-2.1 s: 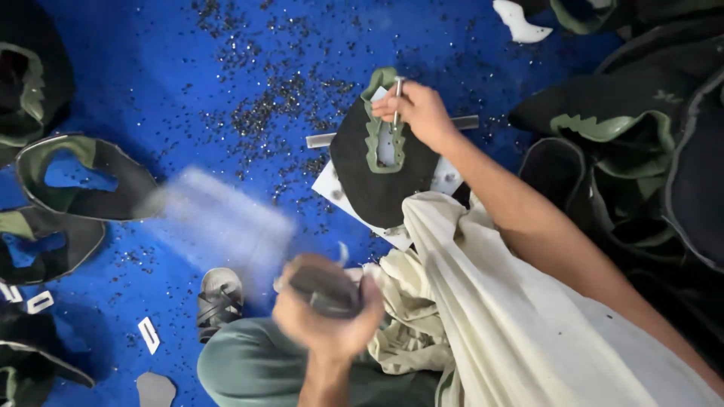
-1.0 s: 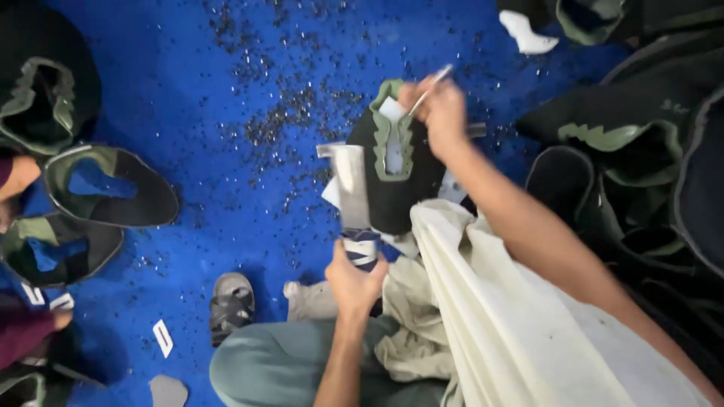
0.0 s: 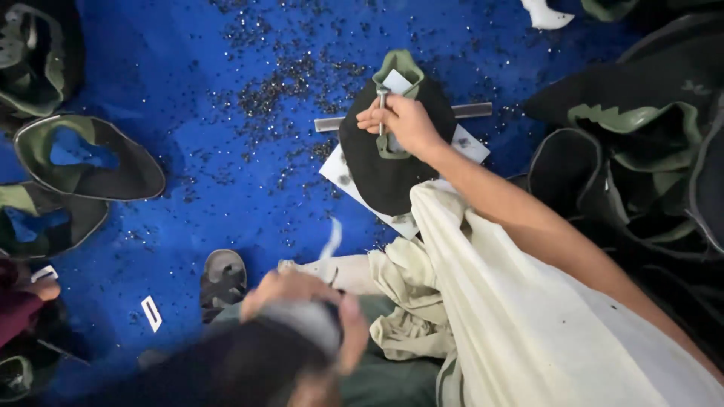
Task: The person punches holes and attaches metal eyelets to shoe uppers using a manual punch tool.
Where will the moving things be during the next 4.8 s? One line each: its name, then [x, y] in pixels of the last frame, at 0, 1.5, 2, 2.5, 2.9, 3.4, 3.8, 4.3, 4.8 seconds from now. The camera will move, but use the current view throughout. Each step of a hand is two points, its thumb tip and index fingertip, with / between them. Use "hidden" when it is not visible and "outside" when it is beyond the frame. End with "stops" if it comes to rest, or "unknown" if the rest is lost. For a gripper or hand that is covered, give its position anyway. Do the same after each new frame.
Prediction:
flat metal striking bar with wrapped handle: [232, 362] [361, 196] [311, 291] [399, 287] stops
metal hole punch: [382, 113] [396, 99] [390, 93] [472, 62] [656, 72] [582, 82] [494, 119] [433, 144] [421, 140]
black shoe upper with green trim: [622, 107] [622, 107] [622, 107] [622, 107] [617, 127] outside [388, 150] [404, 121] [407, 140]
left hand: [353, 298]/[330, 296] [380, 230]/[358, 220] [377, 221]/[346, 213] [358, 214]/[320, 190] [244, 62]/[231, 50] [391, 211]/[393, 191] [351, 149]/[345, 136] [368, 181]/[391, 153] [405, 232]/[414, 207]
right hand: [376, 107]/[372, 113] [387, 105]/[373, 104] [389, 94]/[380, 93] [465, 79]/[452, 72] [660, 81]/[669, 68] [552, 97]/[578, 65] [425, 149]/[442, 93] [447, 143]/[416, 119] [416, 143]/[427, 144]

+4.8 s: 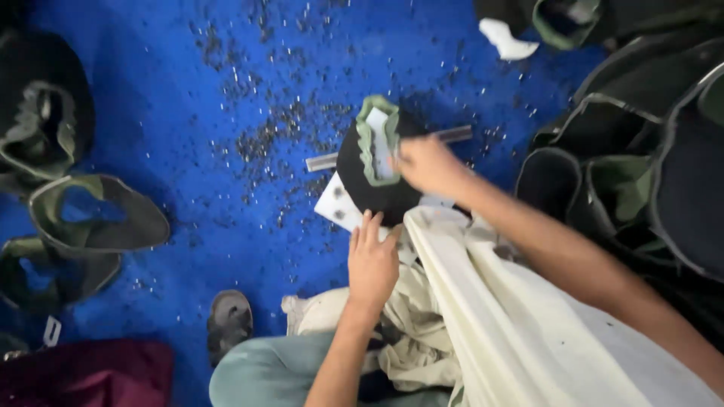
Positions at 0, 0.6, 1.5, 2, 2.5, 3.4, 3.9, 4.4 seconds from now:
flat metal striking bar with wrapped handle: [382, 337] [330, 295] [255, 387] [329, 239] [346, 214] [251, 378] [346, 301] [331, 288]
metal hole punch: [396, 158] [383, 148] [381, 137] [392, 126] [395, 105] [373, 101] [430, 86] [357, 149]
left hand: [390, 248]/[395, 223] [351, 314]/[315, 280] [359, 313]/[297, 321] [368, 275]/[342, 272] [373, 253]/[352, 247] [354, 318]/[298, 298] [365, 336]/[340, 331] [363, 326]/[336, 318]
right hand: [392, 162]/[403, 162] [380, 160]/[380, 160] [379, 147]/[370, 149] [389, 118]/[384, 120] [382, 120]/[375, 121] [369, 107]/[367, 110] [436, 75]/[425, 83] [354, 159]/[346, 161]

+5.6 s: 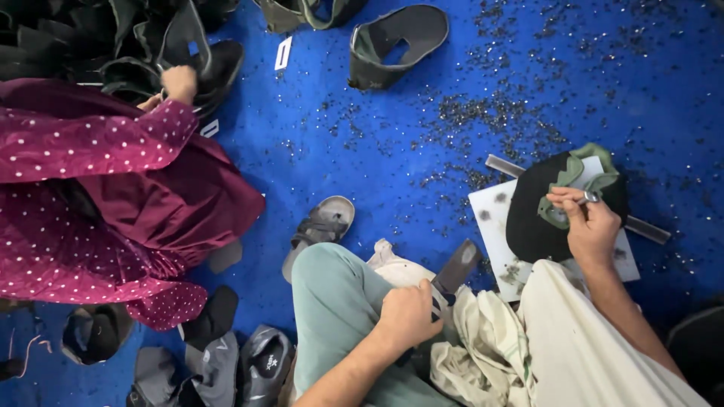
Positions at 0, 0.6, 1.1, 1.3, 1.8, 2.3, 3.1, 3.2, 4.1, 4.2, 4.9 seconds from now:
flat metal striking bar with wrapped handle: [447, 283] [462, 285] [451, 294] [374, 245] [495, 240] [509, 209] [461, 308] [447, 302] [471, 296] stops
metal hole punch: [585, 199] [623, 194] [573, 192] [570, 188] [591, 178] [621, 160] [612, 150] [607, 156] [701, 212] outside [658, 222]
black shoe upper with green trim: [560, 206] [560, 206] [560, 206] [560, 206] [560, 206] [560, 206] [560, 206] [560, 206] [626, 44] hidden hidden
left hand: [440, 323]/[420, 296] [453, 335]/[435, 283] [454, 346]/[432, 298] [493, 329]/[464, 263] [511, 302]/[486, 272] [514, 271]/[492, 253] [560, 298]/[517, 266] [534, 264]/[542, 251] [588, 18]/[576, 29] outside [523, 194]/[520, 189]
right hand: [565, 196]/[559, 198] [622, 184]/[613, 182] [562, 191]/[557, 190] [564, 196]/[555, 191] [595, 168]/[587, 171] [622, 157]/[609, 158] [600, 152]/[595, 153] [600, 161]/[593, 158] [680, 211]/[674, 200] [721, 197]/[715, 187] [603, 232]/[632, 217]

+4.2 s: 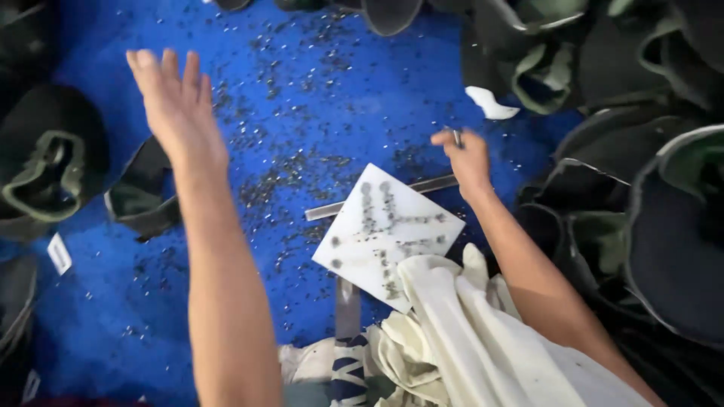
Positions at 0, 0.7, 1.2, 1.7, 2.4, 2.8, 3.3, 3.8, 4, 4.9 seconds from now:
flat metal striking bar with wrapped handle: [348, 345] [348, 345] [348, 345] [348, 345] [321, 335] [373, 273] outside [333, 287] outside outside
metal hole punch: [457, 138] [416, 195] [408, 195] [402, 194] [379, 211] [383, 205] [387, 197] [382, 184] [376, 184] [377, 180]
black shoe upper with green trim: hidden [346, 234] [379, 218] [370, 225] stops
left hand: [141, 58]/[144, 49] [320, 241]/[319, 235] [346, 245]/[360, 229] [382, 310]/[380, 277] [349, 383]/[308, 339] [381, 322]/[358, 309] [357, 366]/[328, 364] [362, 328]/[338, 323] [343, 383]/[291, 375] [355, 324]/[338, 309]
right hand: [446, 144]/[438, 141] [393, 226]/[401, 202] [433, 206]/[394, 191] [396, 204]/[400, 202] [376, 219]/[377, 219] [389, 240]/[368, 230] [382, 201]/[379, 204] [375, 181]/[372, 186] [373, 190]/[368, 193] [373, 184]/[364, 182]

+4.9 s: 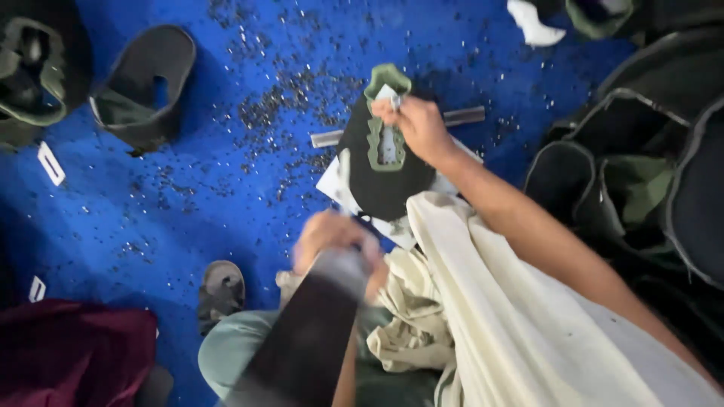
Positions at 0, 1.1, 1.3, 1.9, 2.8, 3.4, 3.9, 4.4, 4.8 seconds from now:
flat metal striking bar with wrapped handle: [305, 333] [332, 228] [283, 254] [318, 226] [352, 209] [311, 300] [294, 379] [375, 269] [371, 284]
metal hole punch: [396, 105] [400, 98] [377, 136] [378, 123] [373, 141] [378, 118] [384, 83] outside [581, 17]
black shoe upper with green trim: [387, 147] [387, 147] [387, 147] [387, 147] [387, 147] [387, 147] [387, 147] [387, 147] outside
black shoe upper with green trim: [596, 16] [596, 16] [596, 16] [596, 16] [596, 16] [596, 16] [596, 16] [596, 16] outside
left hand: [366, 256]/[348, 239] [363, 264]/[341, 257] [355, 291]/[323, 287] [365, 264]/[337, 263] [374, 235]/[349, 218] [353, 239]/[343, 240] [352, 313]/[293, 309] [348, 284]/[319, 262] [232, 27]/[239, 20]
right hand: [392, 110]/[382, 107] [391, 93]/[384, 101] [369, 137]/[365, 142] [375, 113]/[369, 124] [366, 142]/[359, 132] [370, 122]/[361, 117] [381, 85]/[376, 93] [508, 6]/outside [575, 18]/outside

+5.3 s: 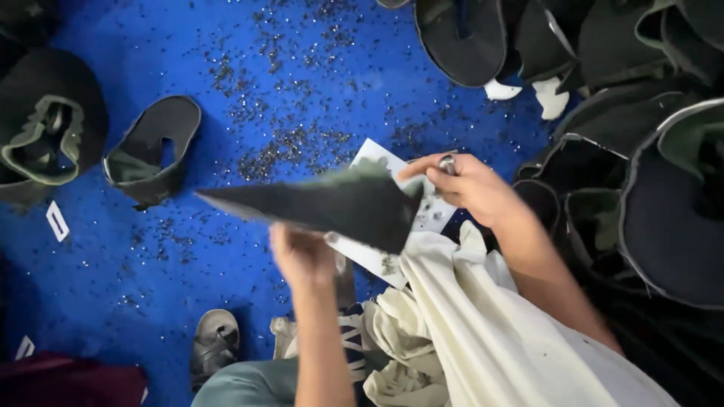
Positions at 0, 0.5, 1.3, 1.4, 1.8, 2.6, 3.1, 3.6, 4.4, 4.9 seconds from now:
flat metal striking bar with wrapped handle: [351, 317] [351, 317] [351, 317] [351, 317] [351, 317] [346, 299] [282, 373] [333, 247] [334, 325] [329, 336]
metal hole punch: [448, 165] hidden hidden hidden [455, 171] [397, 188] [392, 196] [400, 178] [397, 171] [391, 153]
black shoe upper with green trim: [334, 206] [365, 142] [389, 203] [385, 194] stops
left hand: [282, 213]/[292, 200] [329, 141]/[324, 125] [387, 267]/[382, 248] [350, 227]/[327, 208] [367, 214]/[327, 188] [365, 330]/[324, 301] [356, 340]/[309, 294] [375, 314]/[338, 302] [367, 297]/[341, 291] [363, 306]/[329, 296]
right hand: [434, 166]/[419, 163] [399, 141]/[395, 111] [423, 212]/[413, 208] [436, 199]/[424, 190] [469, 182]/[454, 165] [390, 192]/[391, 193] [389, 202]/[375, 192] [396, 172]/[392, 175] [390, 175]/[387, 178] [386, 161]/[383, 161]

